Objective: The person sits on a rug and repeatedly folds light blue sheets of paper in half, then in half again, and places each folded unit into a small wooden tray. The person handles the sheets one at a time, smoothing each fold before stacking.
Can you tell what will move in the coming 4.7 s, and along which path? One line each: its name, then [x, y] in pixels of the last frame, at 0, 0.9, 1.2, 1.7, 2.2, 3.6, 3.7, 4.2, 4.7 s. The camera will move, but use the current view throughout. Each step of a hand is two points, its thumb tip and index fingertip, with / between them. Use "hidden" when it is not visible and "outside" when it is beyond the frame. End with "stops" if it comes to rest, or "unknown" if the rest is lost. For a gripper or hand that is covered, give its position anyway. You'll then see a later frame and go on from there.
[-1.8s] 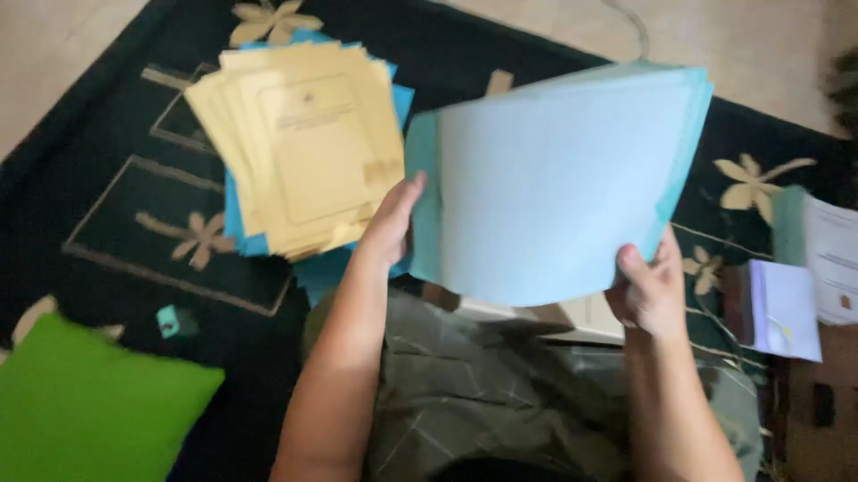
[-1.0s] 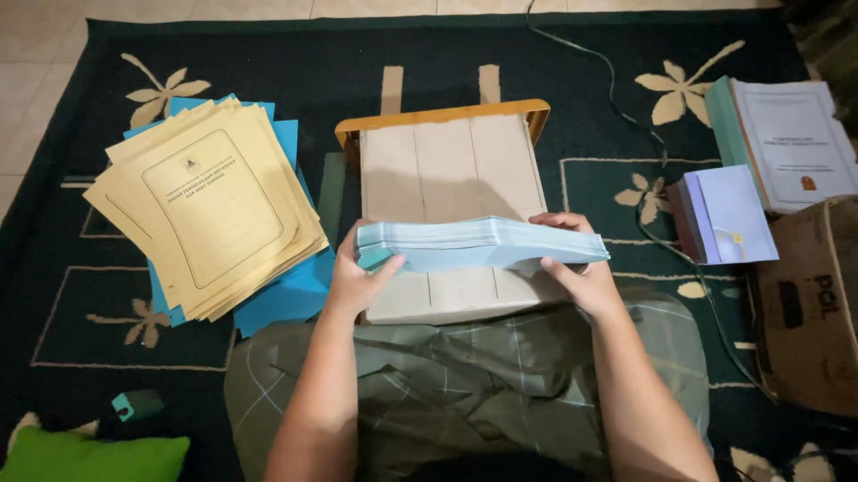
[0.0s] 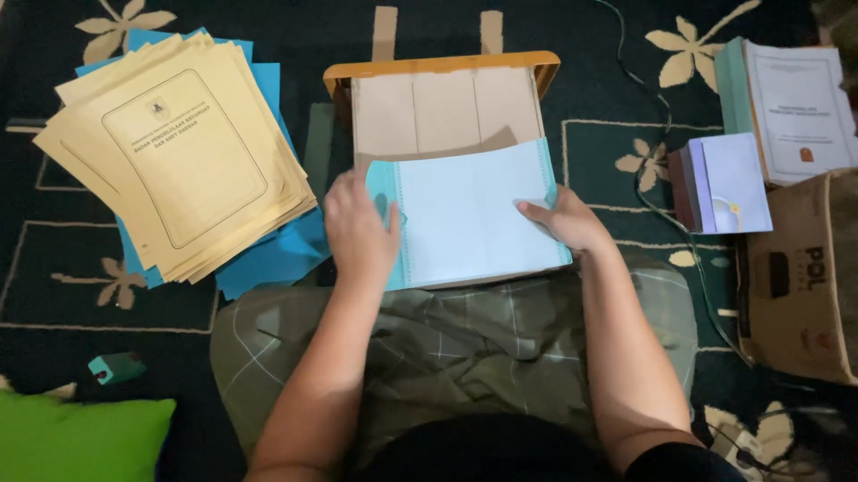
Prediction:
light blue sheet with red emblem: hidden [467, 218] [468, 209] [450, 221] [450, 221] [452, 199] [448, 202] [458, 202] [428, 209]
left hand: [394, 205]/[363, 175] [480, 251]/[478, 211] [483, 249]/[478, 210] [483, 262]/[482, 226] [463, 266]/[467, 220] [449, 227]/[460, 221] [443, 217]/[459, 207] [445, 215]/[444, 197] [407, 205]/[378, 168]
right hand: [523, 204]/[538, 192] [535, 229]/[557, 210] [552, 228]/[574, 202] [610, 449]/[600, 442] [487, 285]/[485, 274] [478, 267]/[471, 240] [478, 269]/[469, 245] [457, 278]/[493, 239] [461, 268]/[462, 235]

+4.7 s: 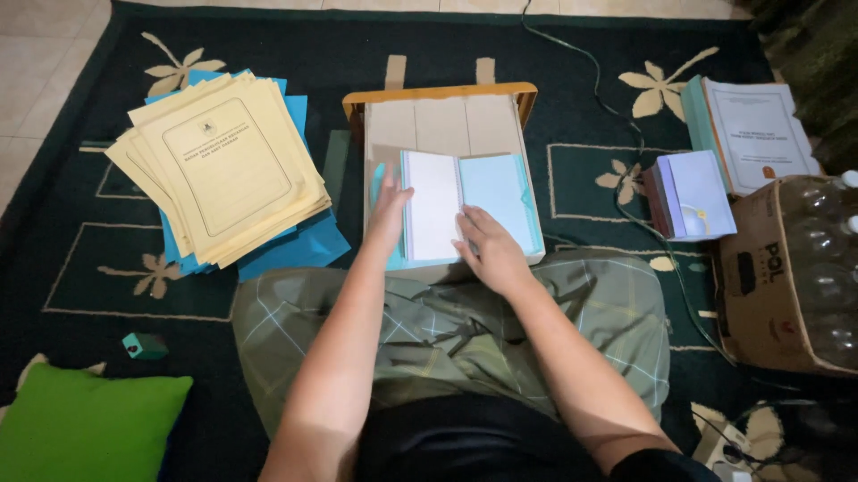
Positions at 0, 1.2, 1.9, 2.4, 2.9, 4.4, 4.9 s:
light blue sheet with red emblem: [432, 208] [437, 212] [432, 212] [432, 207] [409, 218] [431, 215] [438, 215]
left hand: [411, 192]/[388, 164] [437, 201]/[432, 176] [434, 203]/[431, 177] [436, 219]/[469, 199] [442, 213]/[450, 197] [443, 214]/[441, 179] [439, 218]/[435, 191]
right hand: [456, 244]/[457, 217] [454, 235]/[459, 206] [447, 214]/[452, 184] [502, 213]/[500, 195] [507, 215]/[499, 199] [467, 244]/[452, 220] [440, 198]/[434, 169]

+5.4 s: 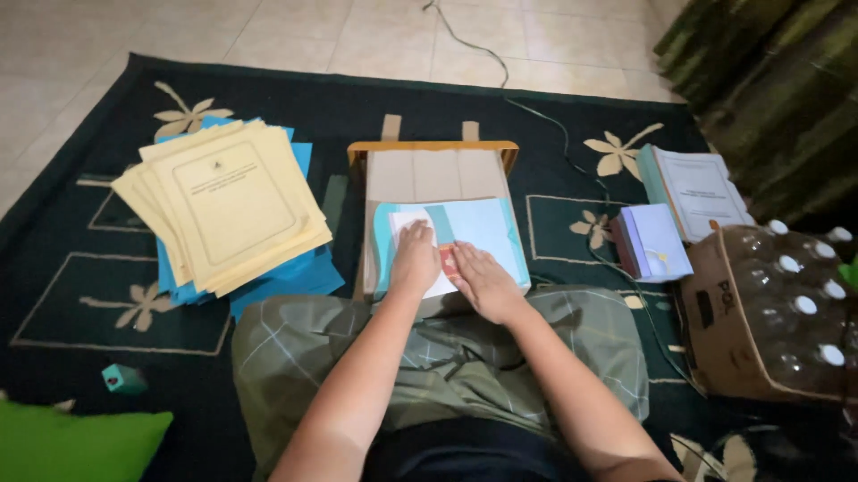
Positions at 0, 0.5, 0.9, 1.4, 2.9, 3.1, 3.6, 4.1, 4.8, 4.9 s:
light blue sheet with red emblem: [424, 249] [440, 246] [441, 246] [427, 247] [430, 249] [438, 229] [444, 168] [440, 173] [439, 160] [439, 160]
left hand: [430, 248]/[430, 232] [452, 253]/[469, 243] [447, 248]/[458, 241] [446, 246]/[447, 223] [446, 296]/[451, 262] [437, 254]/[452, 245] [416, 169]/[394, 155] [430, 191]/[410, 175] [466, 226]/[471, 207] [468, 236]/[468, 213]
right hand: [454, 282]/[455, 249] [491, 230]/[480, 229] [490, 234]/[481, 229] [460, 260]/[455, 251] [473, 248]/[467, 237] [510, 233]/[502, 219] [489, 182]/[493, 173] [469, 185]/[477, 181] [516, 240]/[533, 226] [513, 248]/[533, 232]

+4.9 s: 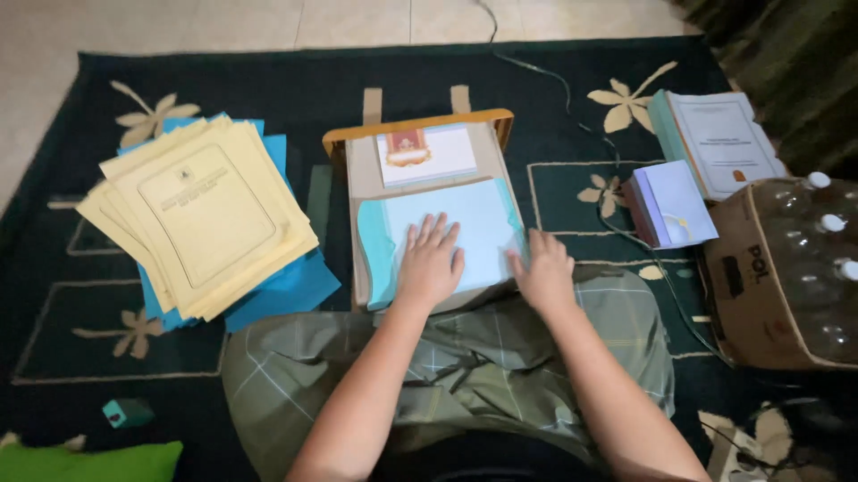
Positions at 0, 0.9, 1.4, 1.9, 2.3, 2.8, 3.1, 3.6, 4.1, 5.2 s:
light blue sheet with red emblem: [442, 241] [442, 227] [439, 228] [417, 249] [417, 252] [419, 253] [415, 251] [399, 273] [425, 237] [423, 254]
left hand: [459, 253]/[456, 227] [442, 236]/[448, 231] [431, 227]/[423, 229] [393, 240]/[373, 209] [425, 245]/[424, 219] [419, 243]/[417, 220] [415, 249]/[416, 222] [429, 266]/[439, 239] [393, 230]/[381, 222] [428, 255]/[422, 228]
right hand: [511, 256]/[532, 234] [465, 282]/[455, 258] [473, 279]/[469, 245] [450, 287]/[440, 266] [451, 283]/[444, 254] [438, 246]/[440, 216] [450, 279]/[449, 245] [525, 219]/[509, 212] [466, 254]/[474, 231] [443, 234]/[424, 209]

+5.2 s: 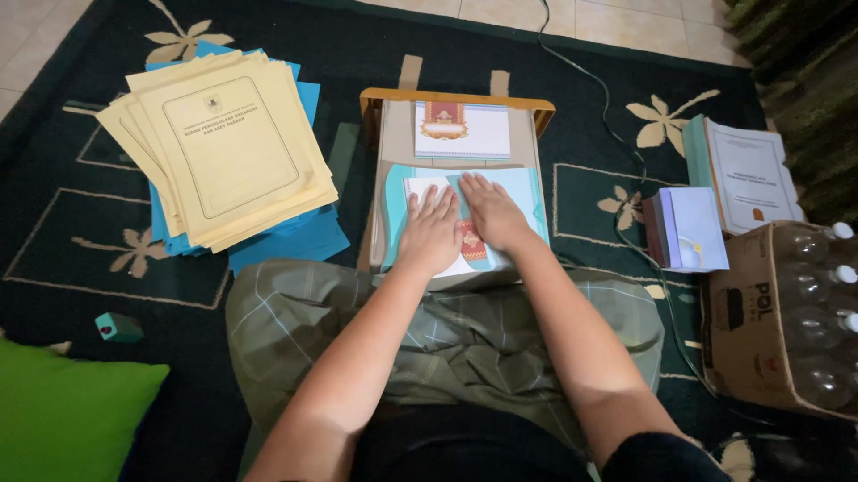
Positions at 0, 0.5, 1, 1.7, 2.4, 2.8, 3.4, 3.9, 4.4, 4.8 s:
light blue sheet with red emblem: [449, 225] [446, 227] [467, 225] [468, 225] [446, 226] [450, 229] [449, 257] [474, 217] [471, 132] [465, 144]
left hand: [458, 225]/[455, 198] [450, 222]/[444, 195] [467, 223]/[490, 211] [470, 216]/[477, 211] [455, 217]/[453, 191] [453, 216]/[449, 192] [484, 300]/[458, 235] [460, 234]/[461, 233] [450, 154]/[422, 124] [457, 181]/[436, 154]
right hand: [475, 208]/[461, 180] [492, 261]/[472, 229] [537, 223]/[526, 212] [514, 229]/[503, 221] [484, 251]/[470, 225] [461, 204]/[458, 178] [522, 232]/[502, 214] [527, 221]/[530, 197] [506, 154]/[526, 137] [496, 168]/[515, 143]

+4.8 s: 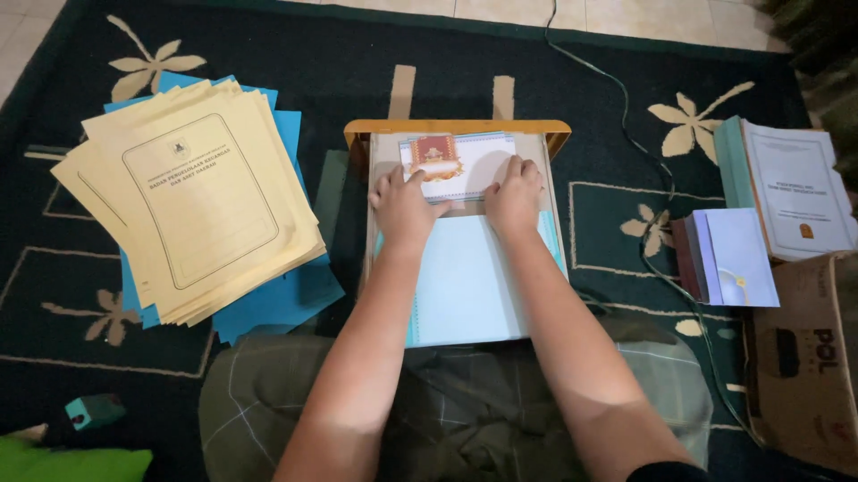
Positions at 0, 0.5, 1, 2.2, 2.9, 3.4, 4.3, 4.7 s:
left hand: [450, 206]/[424, 175] [448, 199]/[427, 170] [479, 208]/[477, 193] [482, 282]/[473, 251] [482, 240]/[471, 214] [502, 304]/[492, 261] [505, 311]/[498, 282] [438, 258]/[442, 243]
right hand: [494, 188]/[515, 158] [490, 177]/[507, 162] [512, 296]/[523, 273] [527, 283]/[545, 251] [555, 274]/[561, 248] [548, 281]/[556, 253] [555, 283]/[564, 259] [487, 312]/[487, 280]

